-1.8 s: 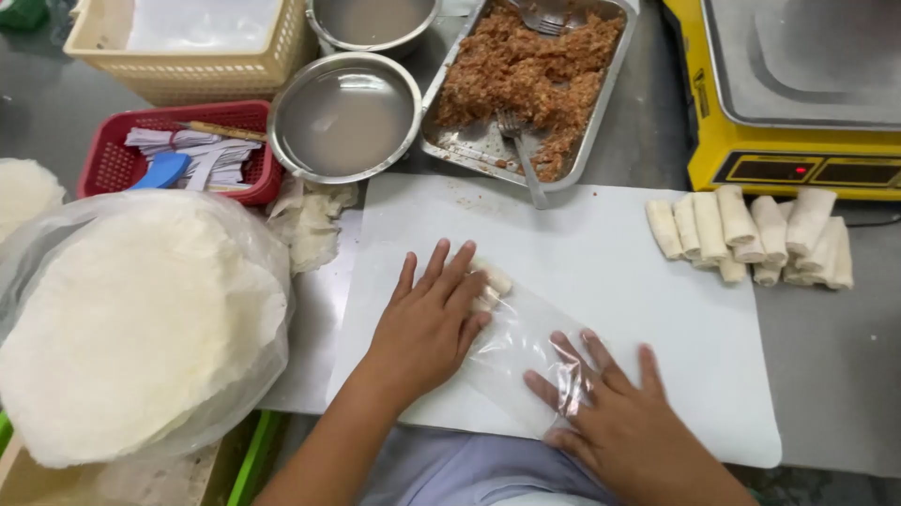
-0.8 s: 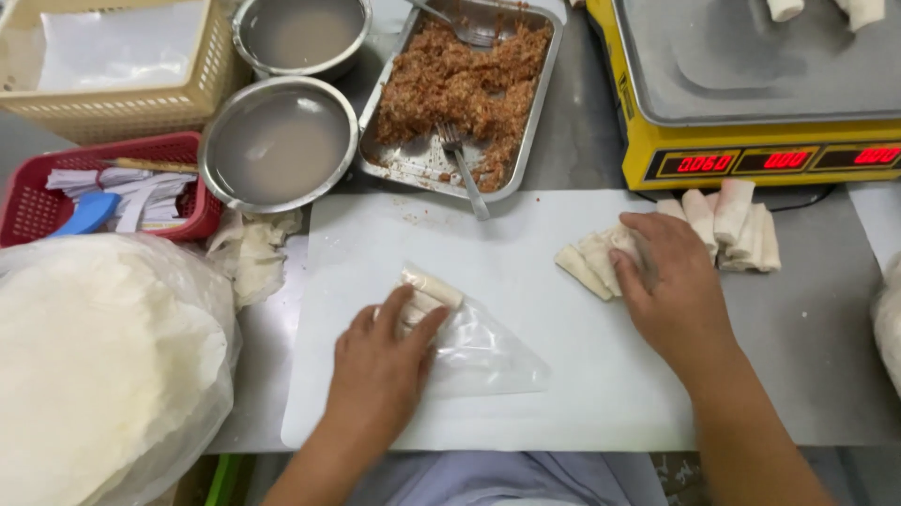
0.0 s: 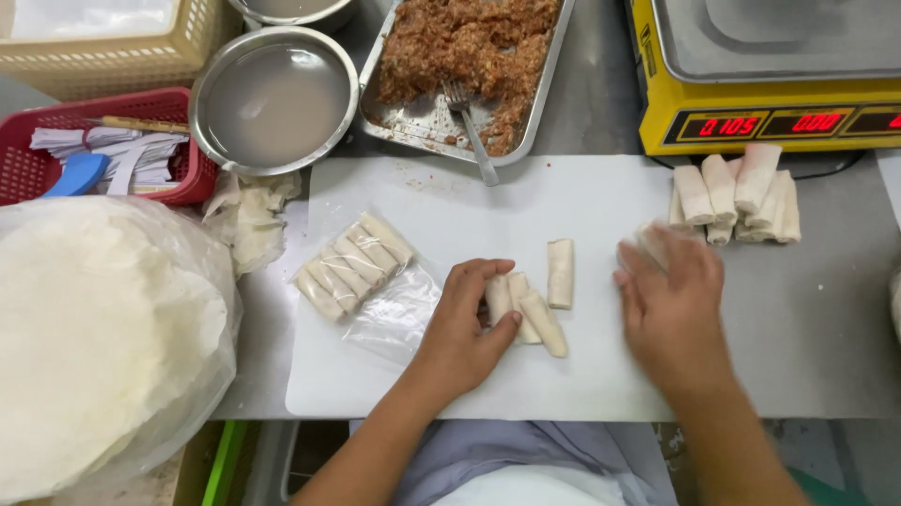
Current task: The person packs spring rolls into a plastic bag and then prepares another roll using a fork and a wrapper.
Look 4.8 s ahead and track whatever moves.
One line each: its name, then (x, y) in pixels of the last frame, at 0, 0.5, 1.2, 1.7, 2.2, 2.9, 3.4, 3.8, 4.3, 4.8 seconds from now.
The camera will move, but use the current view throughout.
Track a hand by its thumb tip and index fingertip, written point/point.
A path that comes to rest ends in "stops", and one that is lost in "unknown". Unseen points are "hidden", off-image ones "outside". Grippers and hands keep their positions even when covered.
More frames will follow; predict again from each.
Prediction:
spring roll: (498, 298) (496, 304) (494, 308) (492, 311) (497, 348) hidden hidden hidden (493, 341) (499, 365)
spring roll: (524, 305) (531, 305) (528, 327) (523, 315) (509, 316) (516, 342) (522, 343) (522, 339) stops
spring roll: (545, 325) (556, 314) (545, 307) (553, 309) (553, 309) (532, 331) (536, 326) (543, 332) (539, 319) (539, 319)
spring roll: (560, 273) (560, 273) (560, 273) (560, 273) (560, 273) (560, 273) (553, 318) stops
spring roll: (652, 246) (645, 272) (645, 272) (645, 272) (645, 272) (645, 272) (645, 272) (645, 272) (566, 300) (568, 297)
left hand: (513, 318)/(512, 269) (512, 313)/(512, 281) (511, 317)/(519, 312) (490, 326)/(506, 289) (499, 367)/(505, 293) (554, 367)/(526, 297) (564, 367)/(527, 285) (571, 355)/(538, 286) (503, 384)/(490, 304) (550, 299)/(539, 288)
right hand: (622, 273)/(625, 246) (558, 336)/(555, 301) (522, 354)/(539, 319) (530, 347)/(540, 326) (530, 387)/(516, 354) (560, 370)/(533, 340) (567, 344)/(558, 316) (625, 312)/(612, 291) (576, 334)/(573, 302) (581, 317)/(578, 299)

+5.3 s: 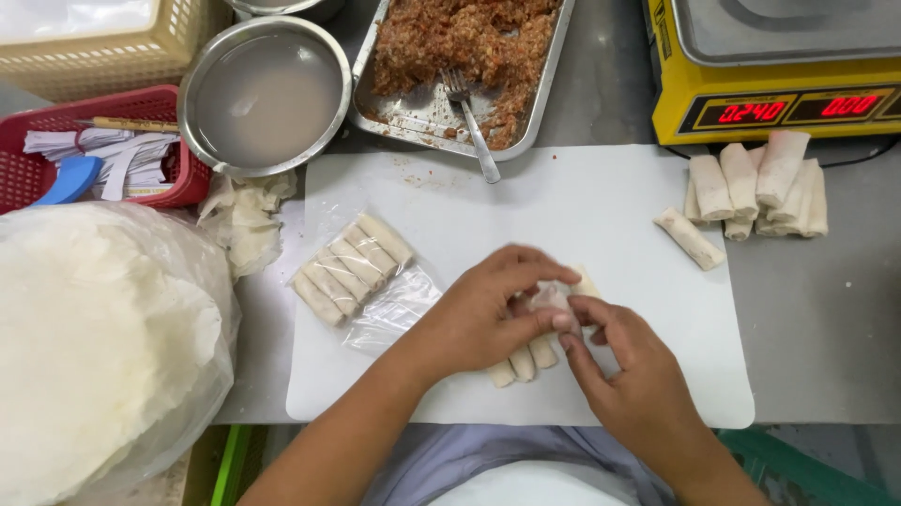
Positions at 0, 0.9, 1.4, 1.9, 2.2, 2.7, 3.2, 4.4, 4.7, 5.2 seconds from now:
spring roll: (500, 371) (494, 358) (497, 362) (497, 362) (493, 362) (515, 360) (506, 365) (533, 374) stops
spring roll: (522, 361) (516, 348) (519, 350) (519, 350) (513, 349) (516, 338) (507, 342) (537, 338) stops
spring roll: (543, 351) (543, 351) (543, 351) (543, 351) (526, 332) (507, 321) (502, 324) (540, 317) stops
spring roll: (555, 304) (555, 319) (556, 317) (553, 316) (540, 317) (508, 296) (499, 297) (536, 296) stops
spring roll: (584, 285) (584, 285) (584, 285) (584, 285) (584, 285) (584, 285) (584, 285) (588, 286) (533, 275) (534, 280)
left hand: (563, 321)/(576, 280) (500, 374)/(538, 304) (515, 300)/(539, 298) (531, 285)/(534, 284) (482, 373)/(505, 312) (516, 369)/(486, 345) (469, 319)/(485, 273) (507, 308)/(510, 265) (504, 302)/(507, 254) (502, 302)/(506, 256)
right hand: (567, 342)/(568, 303) (561, 354)/(560, 317) (565, 349)/(559, 312) (563, 349)/(554, 312) (535, 357)/(538, 310) (536, 329)/(516, 296) (497, 379)/(503, 305) (609, 305)/(611, 290) (575, 288)/(557, 270) (604, 299)/(572, 283)

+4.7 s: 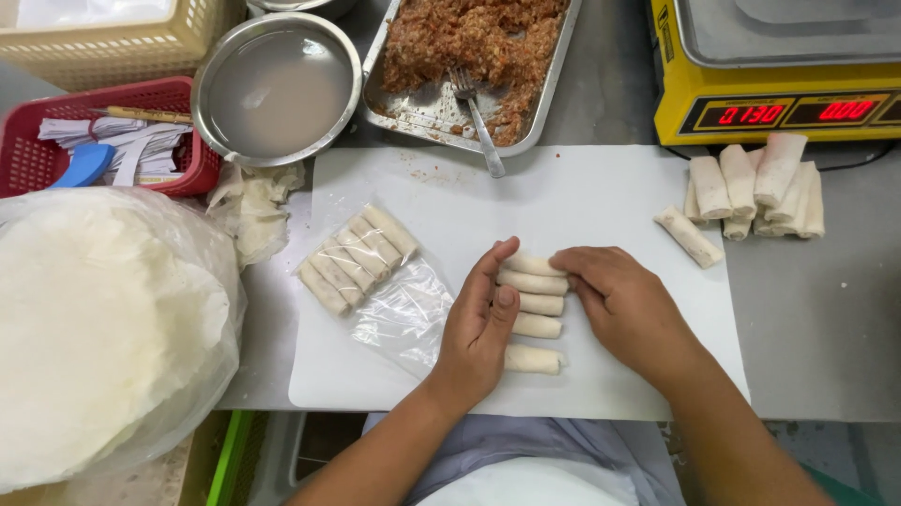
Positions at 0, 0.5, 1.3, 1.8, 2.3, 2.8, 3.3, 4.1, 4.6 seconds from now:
spring roll: (688, 236) (688, 236) (688, 236) (688, 236) (688, 236) (611, 300) (589, 332) (516, 369) (515, 369)
left hand: (505, 288)/(509, 244) (504, 289)/(507, 246) (506, 291)/(519, 251) (523, 298)/(525, 255) (524, 302)/(525, 257) (514, 294)/(522, 252) (508, 290)/(519, 250) stops
right hand: (574, 280)/(557, 262) (603, 290)/(572, 275) (544, 362)/(542, 340) (703, 258)/(697, 238) (712, 225)/(728, 181) (632, 298)/(620, 279) (609, 352)/(605, 329) (539, 387)/(546, 365) (490, 379)/(504, 273)

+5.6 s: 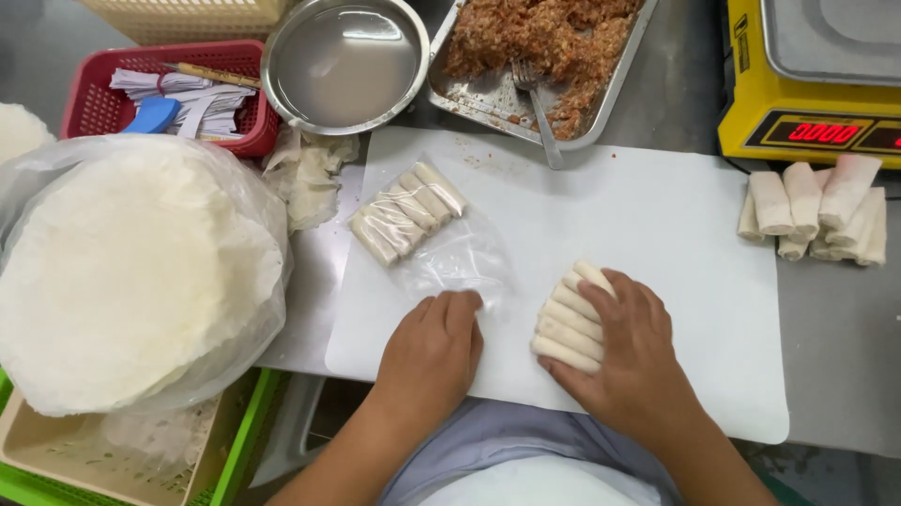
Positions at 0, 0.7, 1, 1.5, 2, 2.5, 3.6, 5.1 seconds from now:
clear plastic bag of spring rolls: (434, 245) (439, 256) (438, 256) (435, 252) (434, 254) (432, 246) (449, 271) (459, 293)
spring roll: (570, 337) (513, 368) (500, 345) (475, 326) (450, 308) hidden (449, 304) hidden
spring roll: (574, 320) (509, 350) (507, 327) (486, 314) (465, 302) hidden (463, 293) hidden
spring roll: (579, 304) (506, 332) (514, 311) (498, 305) (482, 299) hidden (476, 281) hidden
spring roll: (581, 287) (512, 317) (518, 293) (509, 296) (501, 299) hidden (492, 274) hidden
spring roll: (594, 277) (510, 300) (524, 279) (519, 288) (515, 297) hidden (504, 267) hidden
spring roll: (566, 354) (515, 387) (494, 363) (459, 339) (425, 316) hidden (427, 310) hidden
left hand: (462, 317)/(471, 311) (452, 341)/(458, 326) (455, 355)/(450, 332) (457, 361)/(453, 340) (444, 369)/(451, 347) (503, 285)/(498, 275) (451, 385)/(453, 393) (458, 278)/(461, 273)
right hand: (547, 363)/(583, 290) (502, 401)/(524, 337) (475, 399)/(506, 344) (466, 341)/(471, 279) (514, 344)/(518, 323) (534, 297)/(537, 296) (501, 314)/(518, 254) (525, 299)/(538, 266)

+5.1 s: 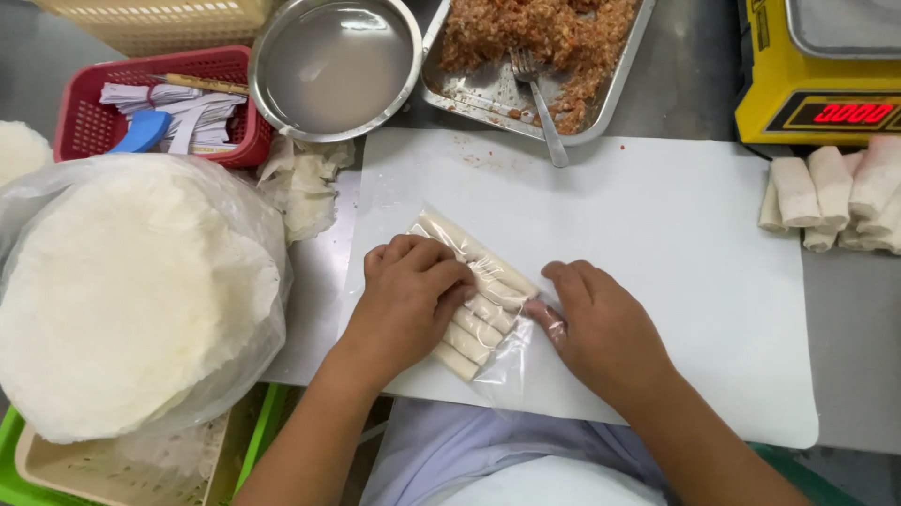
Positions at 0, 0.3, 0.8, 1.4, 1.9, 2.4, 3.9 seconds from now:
left hand: (463, 290)/(466, 285) (448, 304)/(450, 301) (433, 289)/(432, 287) (519, 404)/(518, 390) (446, 315)/(448, 311) (539, 411)/(532, 395) (501, 371)/(516, 365)
right hand: (534, 309)/(546, 273) (533, 327)/(543, 275) (535, 340)/(552, 285) (503, 358)/(504, 294) (510, 352)/(517, 279) (525, 332)/(539, 277) unknown

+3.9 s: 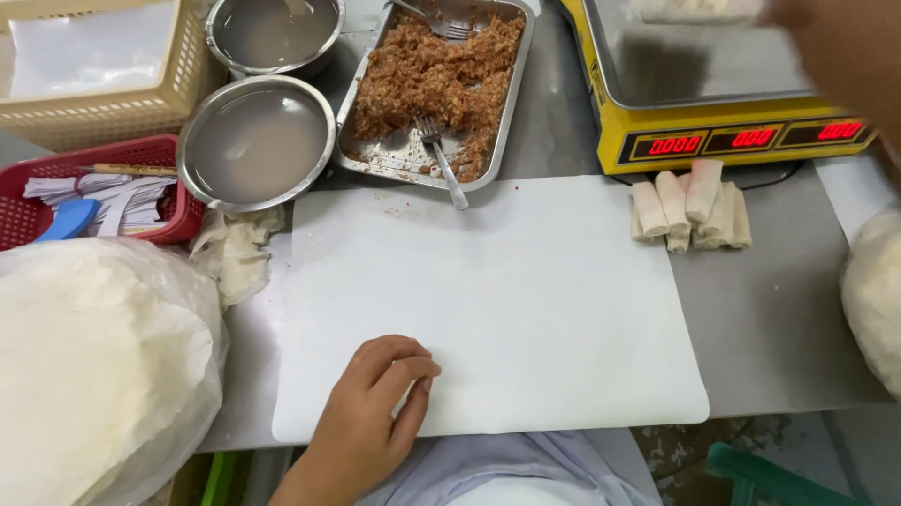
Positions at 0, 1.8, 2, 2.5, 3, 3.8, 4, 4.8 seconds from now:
clear plastic bag of spring rolls: hidden (655, 262) (512, 289) (507, 296) stops
spring roll: hidden hidden hidden hidden hidden (611, 282) (551, 329) (385, 334)
pinkish spring roll: (703, 188) (703, 188) (703, 188) (707, 179) (701, 193) (640, 282) (580, 318) (702, 198)
left hand: (421, 382)/(432, 374) (396, 401)/(410, 390) (394, 392)/(409, 383) (508, 387)/(518, 377) (479, 389)/(492, 379) (547, 364)/(534, 306) (574, 348)/(547, 300) (411, 329)/(424, 347)

